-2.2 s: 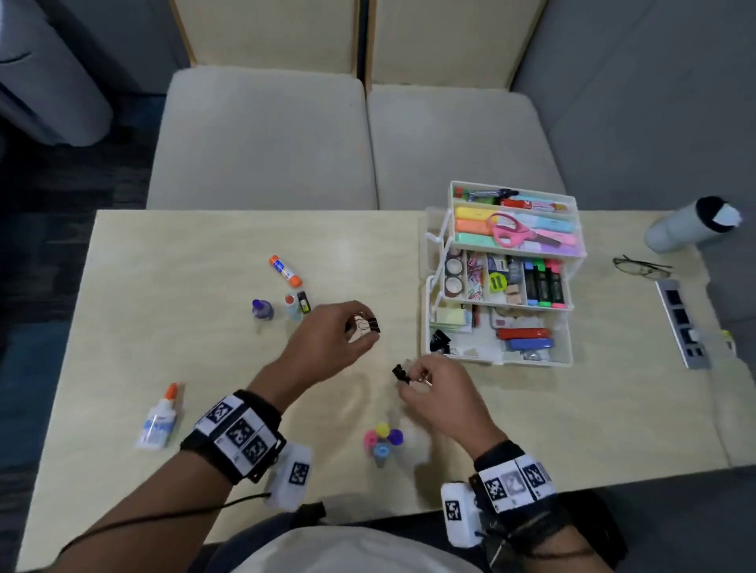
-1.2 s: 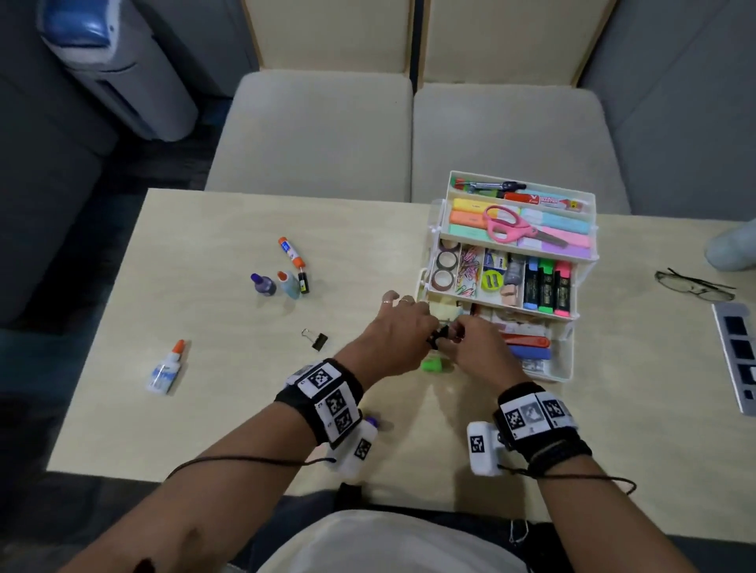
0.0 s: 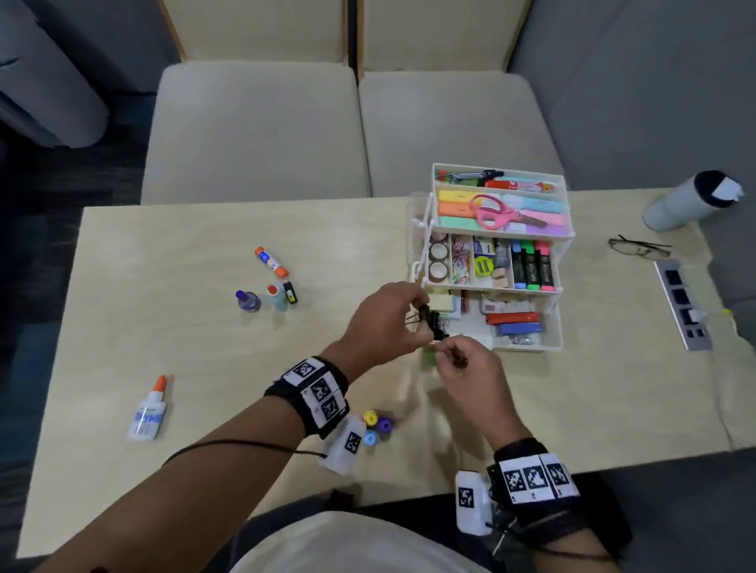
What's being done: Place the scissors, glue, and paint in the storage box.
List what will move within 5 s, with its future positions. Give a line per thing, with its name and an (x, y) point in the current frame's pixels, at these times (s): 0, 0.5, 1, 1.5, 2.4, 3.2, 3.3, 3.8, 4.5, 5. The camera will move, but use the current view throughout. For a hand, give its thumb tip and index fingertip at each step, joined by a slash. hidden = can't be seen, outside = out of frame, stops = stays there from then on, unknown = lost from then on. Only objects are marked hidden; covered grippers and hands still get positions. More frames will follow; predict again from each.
black binder clip: (423, 314) (447, 334) hidden hidden hidden hidden hidden hidden hidden hidden
white glue bottle with orange cap: (149, 412) (149, 412) (149, 412) (149, 412) (258, 381) (252, 383) (243, 383) (278, 353) (433, 320) (438, 329)
orange and white glue stick: (272, 262) (272, 262) (272, 262) (272, 262) (345, 346) (341, 354) stops
clear blue glue bottle: (276, 297) (276, 297) (276, 297) (276, 297) (276, 297) (276, 297) (276, 305) (340, 321) (476, 317) (484, 307)
left hand: (421, 329)/(422, 310) (434, 334)/(431, 334) (355, 351)/(363, 342) (243, 399)/(254, 385) (264, 388)/(267, 388) (263, 385)/(263, 385) (250, 393)/(251, 386) (307, 357)/(300, 344) (458, 332)/(441, 306) (446, 341)/(444, 320)
right hand: (440, 356)/(436, 355) (489, 361)/(488, 360) (425, 341)/(420, 338) (283, 266)/(287, 263) (349, 350)/(353, 351) (262, 298)/(258, 276) (271, 294)/(271, 296) (370, 321)/(369, 322) (500, 333)/(497, 328) (504, 316)/(501, 314)

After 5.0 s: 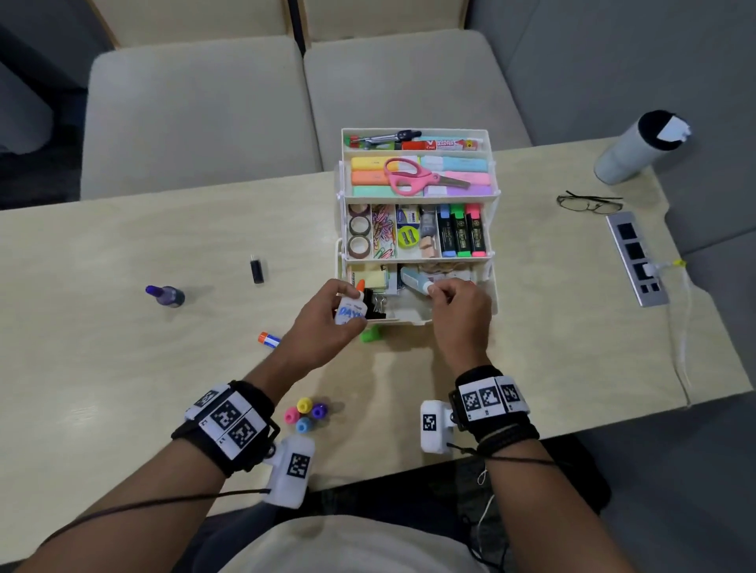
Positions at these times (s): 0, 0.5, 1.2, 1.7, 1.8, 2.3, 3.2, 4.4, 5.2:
white glue bottle with orange cap: (351, 307) (349, 315) (355, 313) (418, 294) (436, 293) (428, 286) (421, 273) (418, 278) (415, 282)
clear blue glue bottle: (417, 280) (415, 277) (410, 276) hidden hidden hidden hidden hidden (401, 282)
left hand: (364, 319)/(358, 298) (357, 326)/(358, 302) (353, 316)/(350, 303) (410, 287)/(408, 280) (410, 282)/(402, 284) (411, 279)/(404, 289) (407, 277)/(404, 283) (396, 281)/(394, 286) (217, 371)/(221, 354)
right hand: (434, 287)/(432, 286) (419, 286)/(423, 295) (416, 287)/(419, 294) (428, 309)/(426, 306) (442, 304)/(446, 303) (428, 294)/(442, 304) (427, 290)/(427, 294) (422, 284)/(426, 290) (296, 362)/(290, 346)

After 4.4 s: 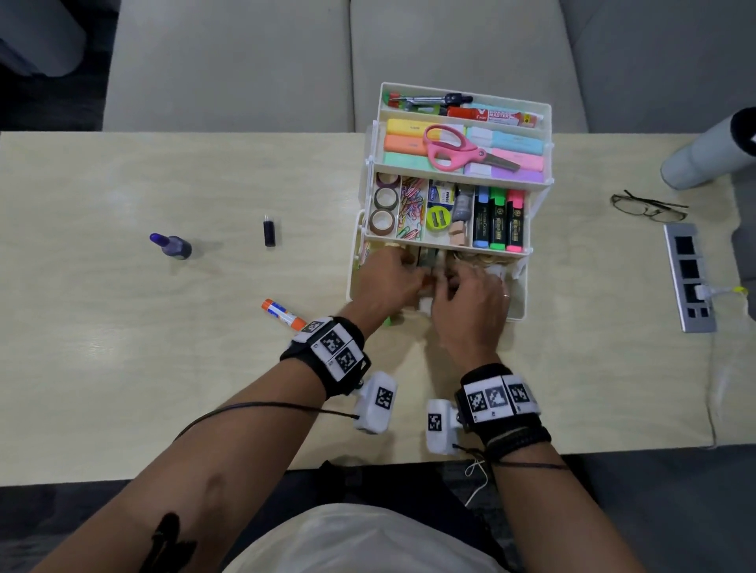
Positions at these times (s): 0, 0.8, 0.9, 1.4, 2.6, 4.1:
orange and white glue stick: (283, 314) (283, 314) (282, 316) (303, 320) (415, 327) (533, 345)
small black and yellow case: (269, 233) (269, 233) (269, 233) (264, 226) (285, 298) hidden
left hand: (417, 265)/(414, 270) (215, 334)/(221, 317) (205, 332)/(211, 317) (236, 269)/(264, 237) (284, 311)/(286, 290) (462, 275)/(470, 278)
right hand: (445, 273)/(448, 279) (298, 337)/(293, 318) (284, 332)/(287, 307) (297, 333)/(298, 324) (418, 337)/(423, 320) (542, 362)/(551, 352)

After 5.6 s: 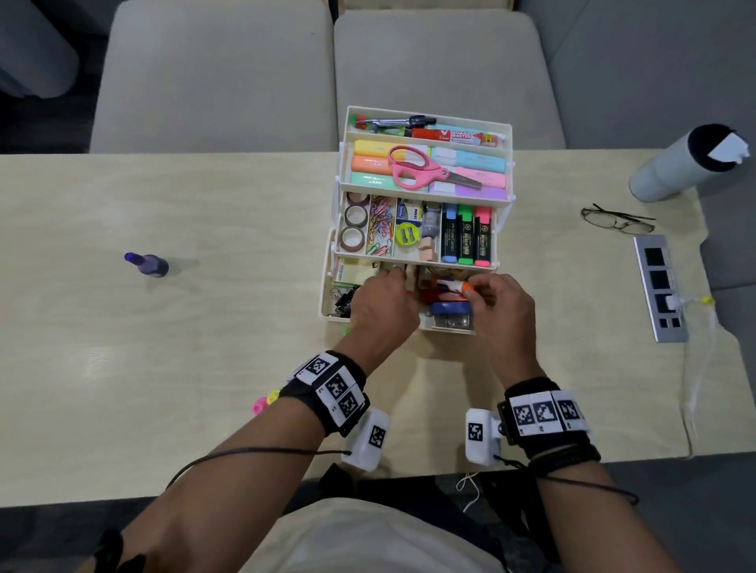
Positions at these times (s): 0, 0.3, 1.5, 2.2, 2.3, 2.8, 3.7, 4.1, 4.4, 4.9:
green paint pot: (355, 332) (355, 332) (355, 332) (354, 332) (355, 336) (412, 307) (416, 318) (407, 319) stops
pink paint pot: (260, 405) (260, 405) (260, 405) (276, 380) (279, 376) (291, 356) (363, 328) (394, 316) stops
yellow paint pot: (274, 396) (274, 396) (274, 396) (274, 396) (274, 396) (274, 396) (274, 396) (274, 396) (274, 396) (318, 347)
left hand: (409, 291)/(401, 282) (413, 294)/(404, 291) (219, 381)/(258, 366) (262, 397)/(278, 390) (260, 385)/(270, 380) (295, 360)/(290, 353) (405, 319)/(404, 311) (324, 312)/(346, 310) (249, 398)/(282, 382) (275, 398)/(285, 393)
right hand: (470, 292)/(469, 283) (462, 292)/(459, 286) (314, 370)/(302, 353) (336, 325)/(351, 333) (343, 336)/(355, 334) (410, 312)/(412, 304) (430, 313)/(420, 313) (368, 384)/(362, 378) (290, 451)/(306, 393) (287, 413)/(292, 407)

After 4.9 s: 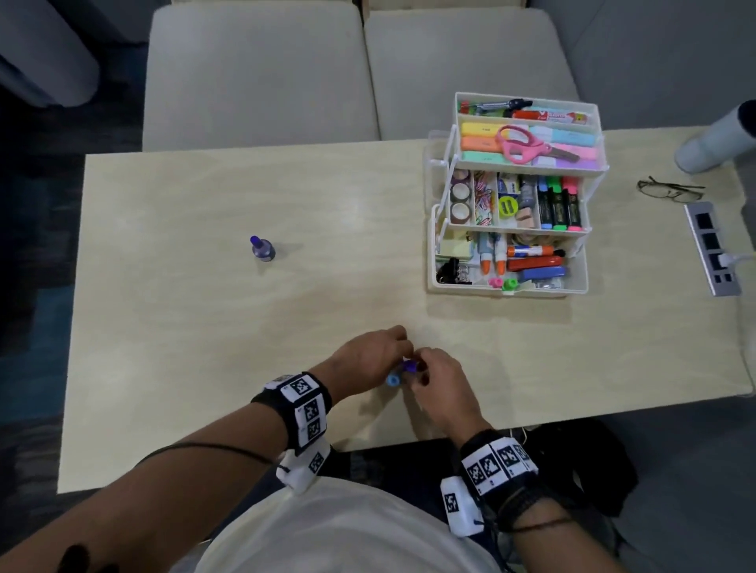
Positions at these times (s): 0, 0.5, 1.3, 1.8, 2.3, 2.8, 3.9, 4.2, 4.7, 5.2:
purple ink bottle: (262, 248) (262, 248) (262, 248) (262, 248) (262, 248) (262, 248) (262, 248) (262, 248) (274, 255) (285, 262)
yellow paint pot: (437, 312) (481, 260) (477, 268) stops
purple paint pot: (410, 366) (524, 292) (520, 271) (514, 269) (518, 271) (517, 273) (500, 272) (496, 272) stops
left hand: (400, 360)/(405, 356) (483, 262)/(484, 254) (499, 274)/(493, 272) (469, 284)/(474, 283) (456, 293)/(464, 288) (470, 296)/(477, 288) (481, 292)/(486, 282) (478, 287)/(485, 279) (288, 253)/(285, 225) (278, 259)/(284, 266)
right hand: (408, 374)/(411, 368) (530, 294)/(530, 286) (520, 269)/(523, 273) (517, 269)/(522, 275) (513, 273)/(519, 274) (508, 270)/(513, 270) (497, 270)/(503, 274) (486, 274)/(495, 273) (448, 265)/(448, 268) (378, 394)/(373, 360)

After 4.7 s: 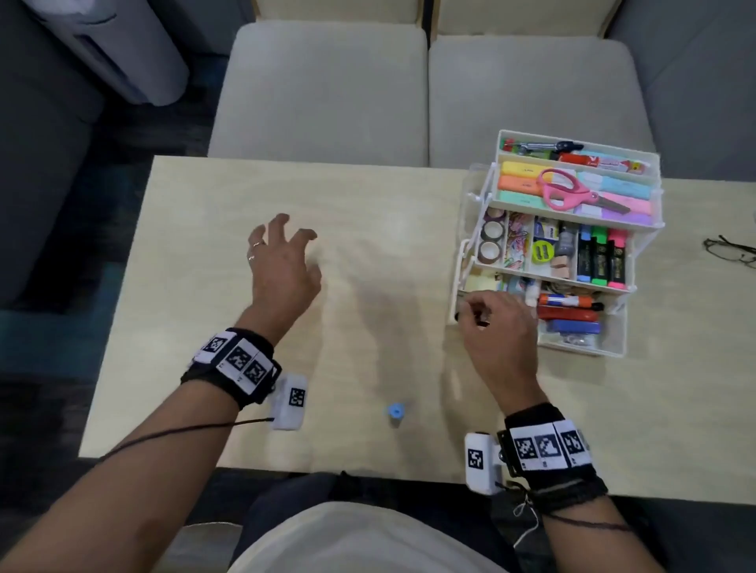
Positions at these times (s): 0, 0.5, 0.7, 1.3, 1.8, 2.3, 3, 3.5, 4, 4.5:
purple ink bottle: (297, 268) (304, 277) (338, 277) (439, 303) (482, 309) (482, 314) (489, 313) (488, 305) (499, 288) (504, 287)
light blue paint pot: (396, 411) (386, 409) (385, 410) (480, 368) (564, 330) (548, 323) (541, 323) stops
left hand: (307, 270)/(309, 243) (298, 274)/(303, 281) (337, 276)/(337, 276) (437, 305)/(438, 294) (477, 312)/(483, 302) (475, 321)/(483, 309) (481, 321)/(489, 309) (481, 315)/(481, 306) (502, 290)/(497, 290) (508, 297)/(505, 304)
right hand: (464, 305)/(463, 308) (373, 424)/(375, 388) (393, 416)/(386, 414) (391, 412)/(384, 411) (571, 335)/(568, 321) (553, 323)/(549, 313) (557, 314)/(556, 310) (603, 315)/(596, 299) (579, 319)/(575, 311) (559, 321)/(556, 314)

